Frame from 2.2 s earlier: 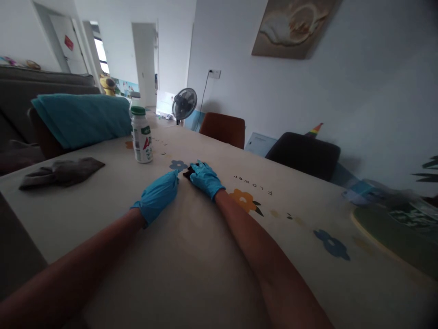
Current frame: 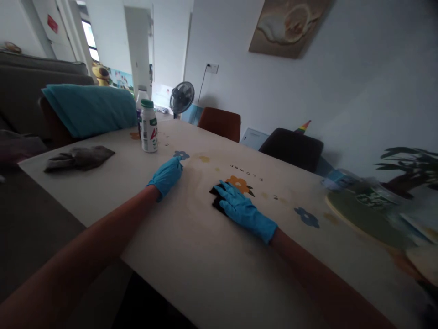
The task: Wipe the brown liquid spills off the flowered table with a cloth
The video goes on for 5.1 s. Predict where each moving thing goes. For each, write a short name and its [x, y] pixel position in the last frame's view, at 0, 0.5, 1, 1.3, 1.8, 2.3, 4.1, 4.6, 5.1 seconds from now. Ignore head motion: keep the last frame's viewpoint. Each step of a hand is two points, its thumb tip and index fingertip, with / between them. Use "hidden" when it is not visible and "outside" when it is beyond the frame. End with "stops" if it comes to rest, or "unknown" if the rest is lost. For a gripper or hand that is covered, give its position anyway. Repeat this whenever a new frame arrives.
black cleaning cloth: [218, 196] [199, 162] [188, 180] [187, 196] [225, 227] [278, 235] [249, 181] [242, 197] [232, 223]
left hand: [178, 167]/[182, 168] [178, 168]/[183, 166] [177, 164]/[184, 158] [176, 165]/[183, 160] [176, 166]/[183, 161] [176, 165]/[186, 158] [176, 166]/[182, 159] unknown
right hand: [217, 201]/[214, 188] [194, 163]/[197, 156] [189, 183]/[182, 174] [187, 203]/[177, 190] [230, 233]/[216, 225] [288, 246]/[274, 234] [248, 181]/[250, 173] unknown

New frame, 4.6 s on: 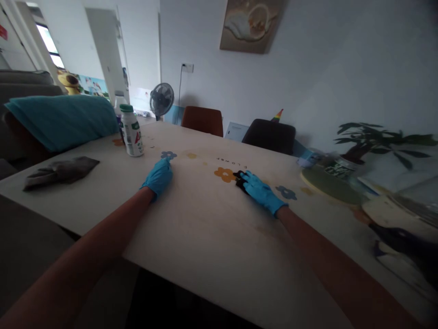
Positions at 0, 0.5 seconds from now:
black cleaning cloth: [231, 186] [223, 209]

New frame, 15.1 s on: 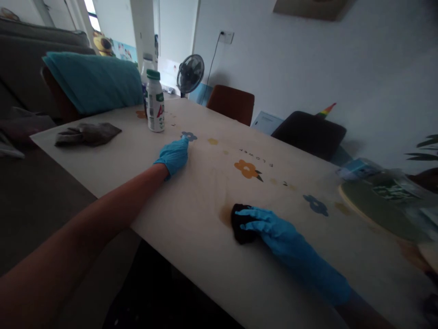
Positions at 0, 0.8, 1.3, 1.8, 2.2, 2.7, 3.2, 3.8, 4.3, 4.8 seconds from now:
black cleaning cloth: [243, 223] [207, 146] [198, 160] [233, 213] [279, 216] [289, 203] [297, 193] [297, 257] [224, 211] [197, 153]
right hand: [251, 223]/[238, 221] [206, 147]/[202, 142] [204, 166]/[189, 161] [246, 223]/[229, 225] [288, 227]/[271, 209] unknown

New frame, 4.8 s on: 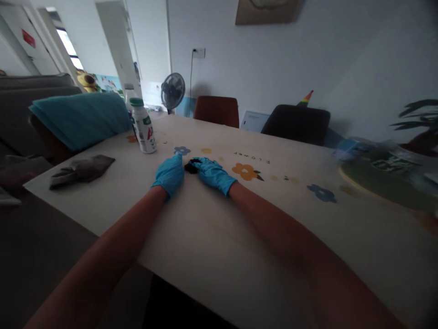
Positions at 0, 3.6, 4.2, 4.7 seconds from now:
black cleaning cloth: [192, 166] [281, 238] hidden hidden
right hand: [194, 169]/[187, 162] [288, 257]/[268, 231] unknown

